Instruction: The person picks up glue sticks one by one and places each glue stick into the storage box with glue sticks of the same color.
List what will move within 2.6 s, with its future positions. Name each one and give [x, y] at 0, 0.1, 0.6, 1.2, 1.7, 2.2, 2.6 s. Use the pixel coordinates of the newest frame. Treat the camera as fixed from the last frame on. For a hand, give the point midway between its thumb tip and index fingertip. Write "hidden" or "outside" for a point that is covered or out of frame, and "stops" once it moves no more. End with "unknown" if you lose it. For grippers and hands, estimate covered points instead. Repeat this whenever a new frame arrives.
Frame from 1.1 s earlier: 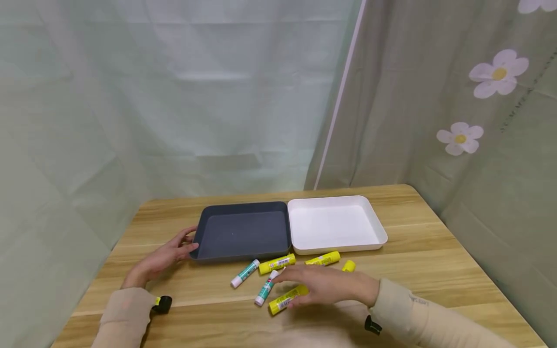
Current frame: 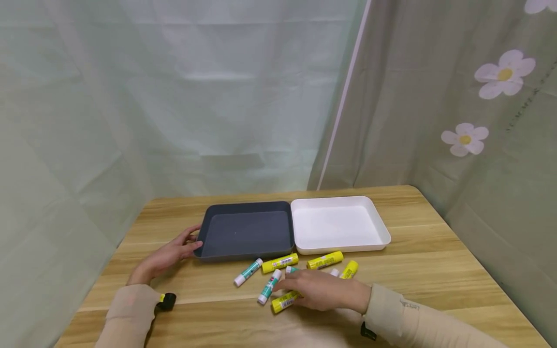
yellow glue stick: [289, 300] [289, 299] [289, 294] [293, 277] [301, 263] [314, 239] [325, 225]
right hand: [274, 300] [274, 300] [273, 298] [279, 278] [286, 266] [300, 242] [312, 227]

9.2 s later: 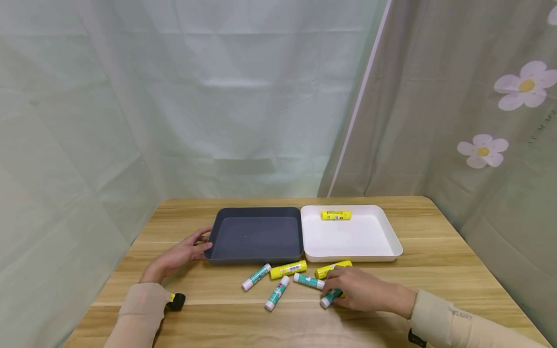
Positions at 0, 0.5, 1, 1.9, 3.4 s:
green and white glue stick: [332, 295] [331, 289] [330, 274] [327, 244] [306, 217]
right hand: [318, 302] [318, 297] [317, 280] [315, 249] [295, 220]

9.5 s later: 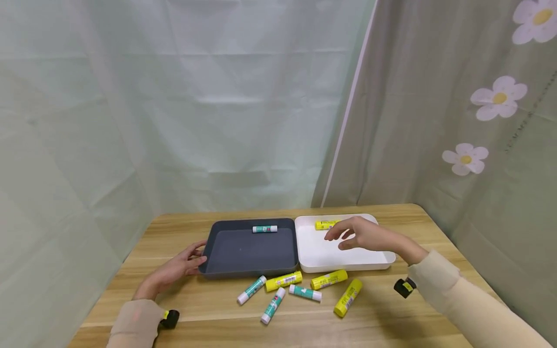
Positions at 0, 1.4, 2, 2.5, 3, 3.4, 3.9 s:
right hand: [323, 247] [342, 275] [342, 288] [341, 297] stops

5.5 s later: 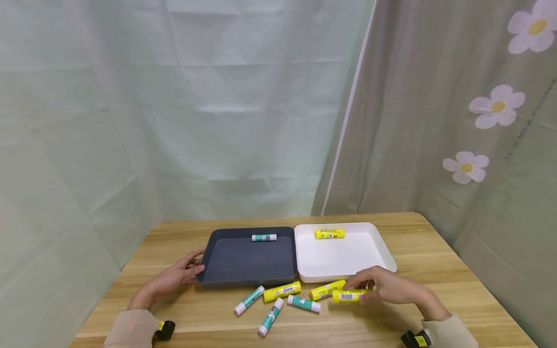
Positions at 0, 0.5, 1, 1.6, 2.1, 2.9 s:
yellow glue stick: [352, 296] [350, 280] [353, 257] [352, 245] [351, 237] [346, 233]
right hand: [343, 298] [342, 282] [345, 259] [345, 247] [343, 239] [338, 234]

